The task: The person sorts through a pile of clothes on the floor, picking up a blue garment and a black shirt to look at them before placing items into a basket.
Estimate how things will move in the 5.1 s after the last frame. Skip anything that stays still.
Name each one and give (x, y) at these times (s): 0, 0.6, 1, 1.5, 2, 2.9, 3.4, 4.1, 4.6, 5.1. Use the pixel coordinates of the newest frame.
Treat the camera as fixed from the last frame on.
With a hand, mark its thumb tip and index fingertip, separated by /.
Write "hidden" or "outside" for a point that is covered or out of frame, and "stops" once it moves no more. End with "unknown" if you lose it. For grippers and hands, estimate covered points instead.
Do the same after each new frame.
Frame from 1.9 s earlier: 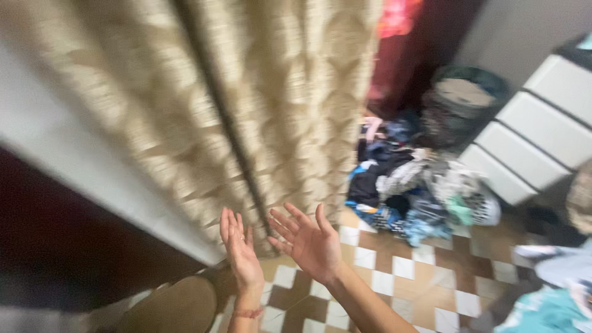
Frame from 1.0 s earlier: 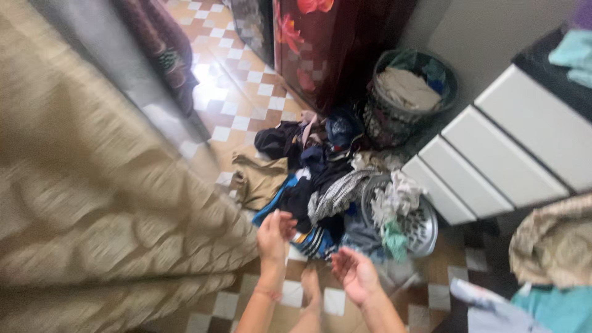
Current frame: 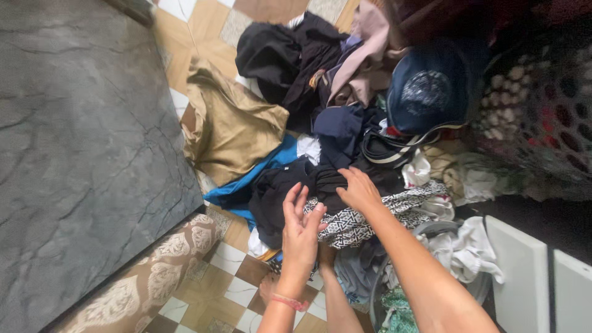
navy garment with white logo: (339, 133) (336, 117) (409, 187) hidden hidden hidden hidden hidden hidden hidden
left hand: (318, 207)/(299, 185) (309, 209)/(293, 192) (317, 230)/(305, 197) unknown
right hand: (338, 190)/(342, 169) (349, 141)/(354, 125) (457, 218)/(430, 186) outside unknown

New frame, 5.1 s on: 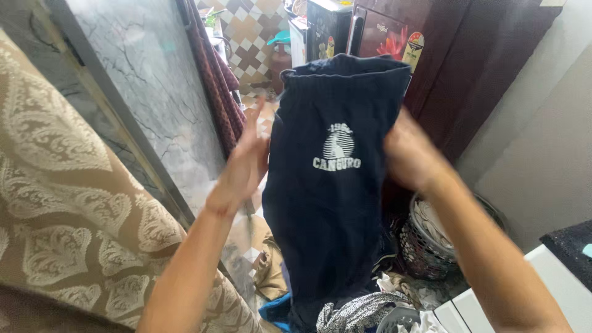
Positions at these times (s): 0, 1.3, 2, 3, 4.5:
navy garment with white logo: (331, 180) (336, 255) (334, 257) (442, 223) (442, 223)
black leggings: hidden hidden hidden (368, 258) (325, 265)
left hand: (277, 153)/(288, 138) (311, 209)/(300, 192) (321, 248)/(334, 250) (355, 261)/(353, 257) (325, 294)/(325, 296)
right hand: (373, 136)/(359, 126) (342, 226)/(339, 231) (360, 235)/(355, 230) (430, 249)/(431, 245) (320, 304)/(316, 293)

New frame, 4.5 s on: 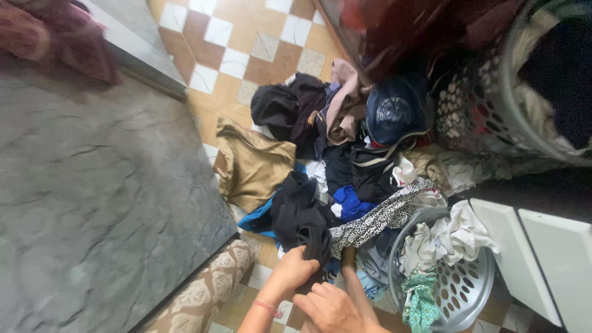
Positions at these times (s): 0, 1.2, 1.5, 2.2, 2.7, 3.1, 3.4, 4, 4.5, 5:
black leggings: (310, 231) hidden hidden hidden hidden hidden hidden hidden outside outside

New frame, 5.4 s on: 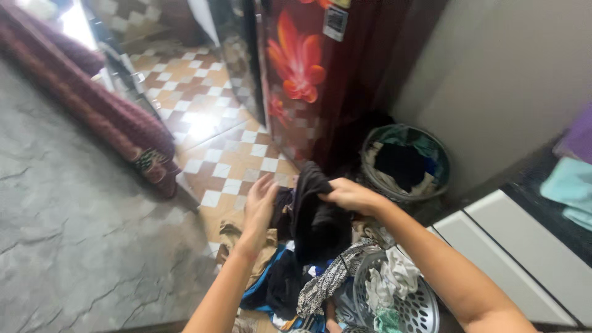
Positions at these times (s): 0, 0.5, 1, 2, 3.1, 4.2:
black leggings: (319, 217) (312, 210) (395, 197) (396, 172) stops
black shorts with white trim: (340, 236) (340, 236) (340, 236) (340, 236) (337, 244) (309, 230)
left hand: (276, 185)/(268, 174) (269, 211)/(302, 208) (383, 174)/(381, 166) (323, 252)/(319, 247) (312, 244)/(319, 245) (301, 244)/(314, 221)
right hand: (319, 197)/(315, 201) (339, 189)/(329, 190) (414, 196)/(403, 198) (345, 223)/(346, 219) (362, 245)/(353, 242) (328, 243)/(328, 234)

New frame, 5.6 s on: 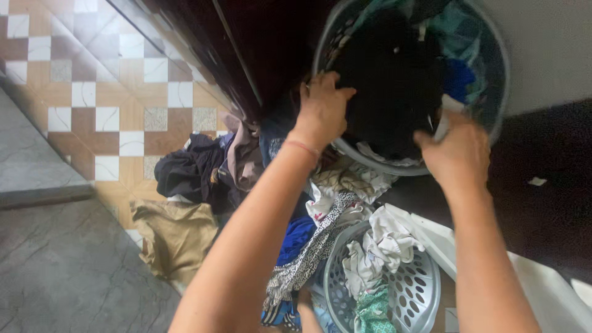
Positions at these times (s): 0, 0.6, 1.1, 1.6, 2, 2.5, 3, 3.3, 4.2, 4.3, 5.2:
black shorts with white trim: (388, 88) (406, 96) (405, 93) (404, 91) stops
royal blue leggings: (296, 238) (296, 238) (296, 238) (294, 243) outside (244, 300) outside outside hidden hidden hidden
left hand: (336, 112)/(354, 87) (269, 224)/(255, 202) (257, 274)/(241, 259) (257, 292)/(259, 286) (236, 313)/(244, 301) outside outside outside unknown
right hand: (411, 134)/(439, 97) (350, 117)/(357, 77) (291, 237)/(286, 219) (307, 268)/(302, 257) outside (360, 290)/(360, 284) outside outside unknown

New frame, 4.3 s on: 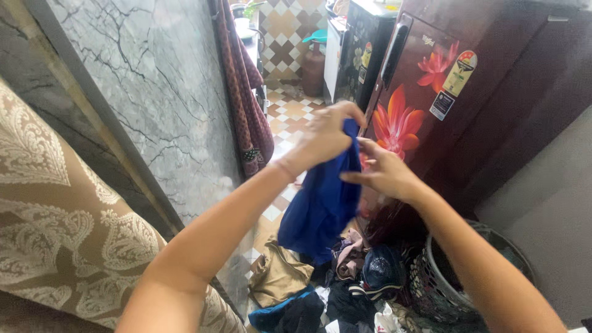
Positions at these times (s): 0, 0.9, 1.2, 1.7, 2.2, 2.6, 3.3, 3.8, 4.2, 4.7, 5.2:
royal blue leggings: (324, 199) (344, 187) (354, 179) (364, 188) (351, 190) (365, 186) (332, 307) (316, 313) outside outside (341, 323)
left hand: (345, 133)/(358, 123) (301, 143)/(313, 129) (342, 169)/(327, 145) (330, 166)/(361, 151) (365, 146)/(364, 140) (352, 161)/(393, 132) (322, 292)/(322, 289) (314, 332)/(319, 325) outside (280, 307)/(285, 311) (302, 289)/(335, 297)
right hand: (347, 174)/(350, 152) (412, 139)/(406, 129) (420, 139)/(412, 121) (414, 136)/(418, 130) (374, 183)/(365, 165) (356, 229)/(351, 201) (344, 296)/(350, 280) outside outside outside (359, 318)/(355, 308)

